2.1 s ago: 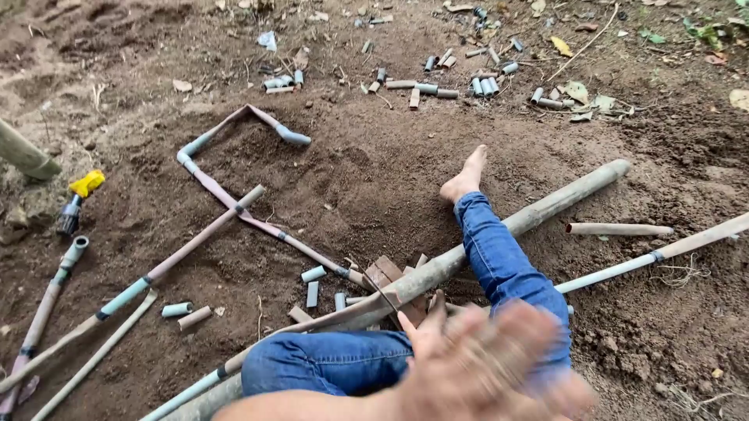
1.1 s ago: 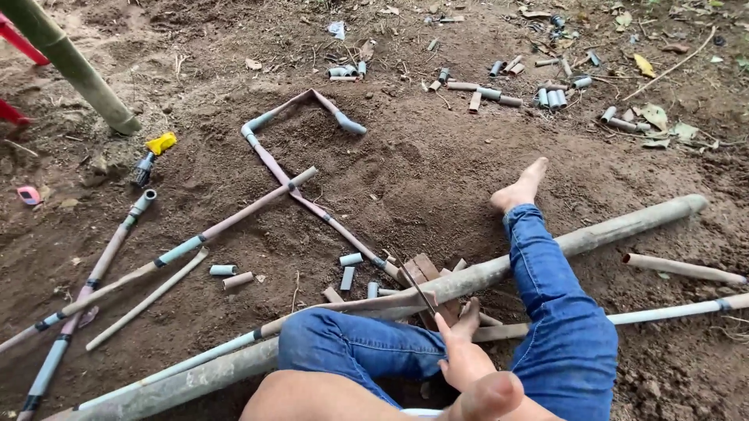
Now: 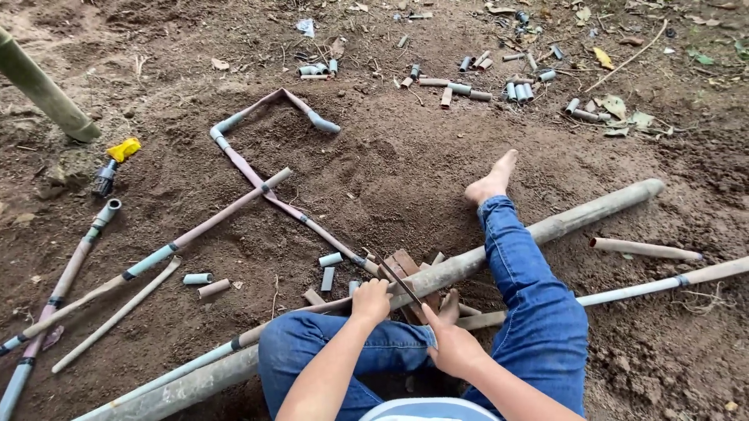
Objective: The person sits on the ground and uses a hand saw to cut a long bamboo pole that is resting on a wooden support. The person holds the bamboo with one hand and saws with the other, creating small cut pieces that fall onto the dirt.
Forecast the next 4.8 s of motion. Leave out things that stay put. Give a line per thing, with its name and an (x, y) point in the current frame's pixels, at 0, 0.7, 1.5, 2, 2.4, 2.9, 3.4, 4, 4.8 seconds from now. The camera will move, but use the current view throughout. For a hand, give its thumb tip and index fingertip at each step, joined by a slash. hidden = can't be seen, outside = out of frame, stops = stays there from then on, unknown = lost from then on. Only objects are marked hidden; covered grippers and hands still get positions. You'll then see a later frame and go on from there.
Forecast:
hand saw: (400, 284) (395, 274) (406, 285) (410, 282) (402, 273) (398, 271) (399, 274) (393, 271) (402, 284)
right hand: (519, 150)/(513, 163) (515, 154)/(511, 162) (520, 153)/(516, 164) (525, 149)/(516, 164) (529, 155)/(517, 171) (520, 155)/(514, 168) (476, 160)/(510, 165) (513, 150)/(508, 163) (515, 144)/(510, 161)

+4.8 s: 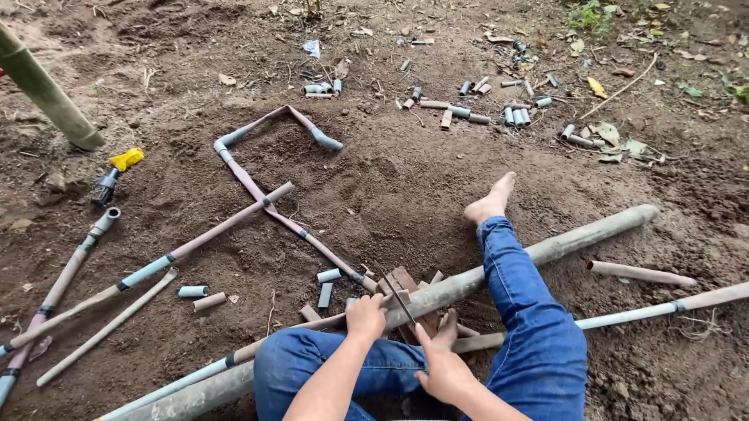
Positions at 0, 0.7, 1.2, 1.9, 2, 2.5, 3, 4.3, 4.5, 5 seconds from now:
hand saw: (401, 304) (398, 298) (397, 300) (391, 289) (393, 295) (392, 293) (391, 288) (398, 299) stops

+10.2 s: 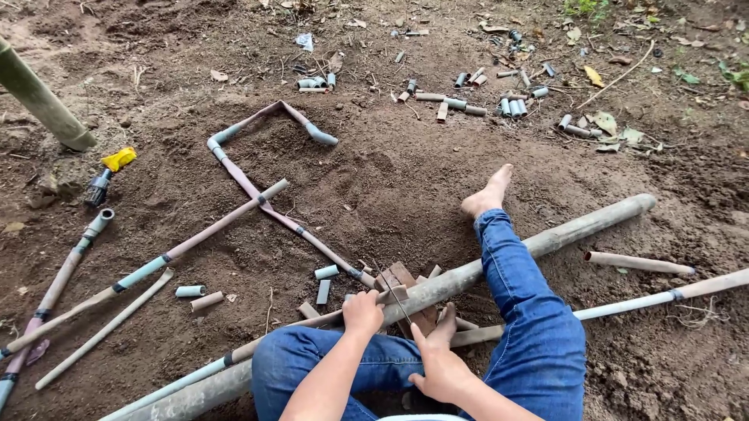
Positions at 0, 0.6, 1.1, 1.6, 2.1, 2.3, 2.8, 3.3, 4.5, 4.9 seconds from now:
hand saw: (398, 302) (399, 303) (393, 303) (391, 294) (391, 293) (397, 306) (395, 300) (390, 295) (388, 290) (392, 298)
right hand: (510, 167)/(507, 176) (512, 167)/(508, 176) (509, 168)/(505, 179) (511, 170)/(506, 180) (509, 168)/(506, 178) (509, 169)/(506, 178) (509, 168)/(506, 176) (527, 170)/(503, 187) (518, 173)/(506, 182) (516, 167)/(508, 185)

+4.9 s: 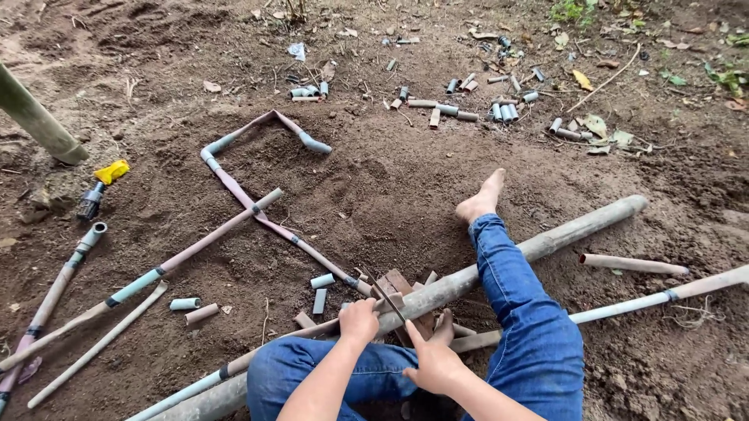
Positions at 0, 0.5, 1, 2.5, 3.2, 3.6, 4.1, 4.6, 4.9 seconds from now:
hand saw: (390, 302) (390, 308) (388, 309) (382, 298) (372, 296) (378, 302) (376, 298) (384, 310) (383, 302)
right hand: (508, 169)/(501, 186) (511, 172)/(496, 186) (512, 174)/(498, 186) (514, 175)/(505, 187) (511, 177)/(504, 187) (512, 177)/(505, 187) (506, 175)/(504, 184) (522, 179)/(509, 188) (518, 175)/(505, 185)

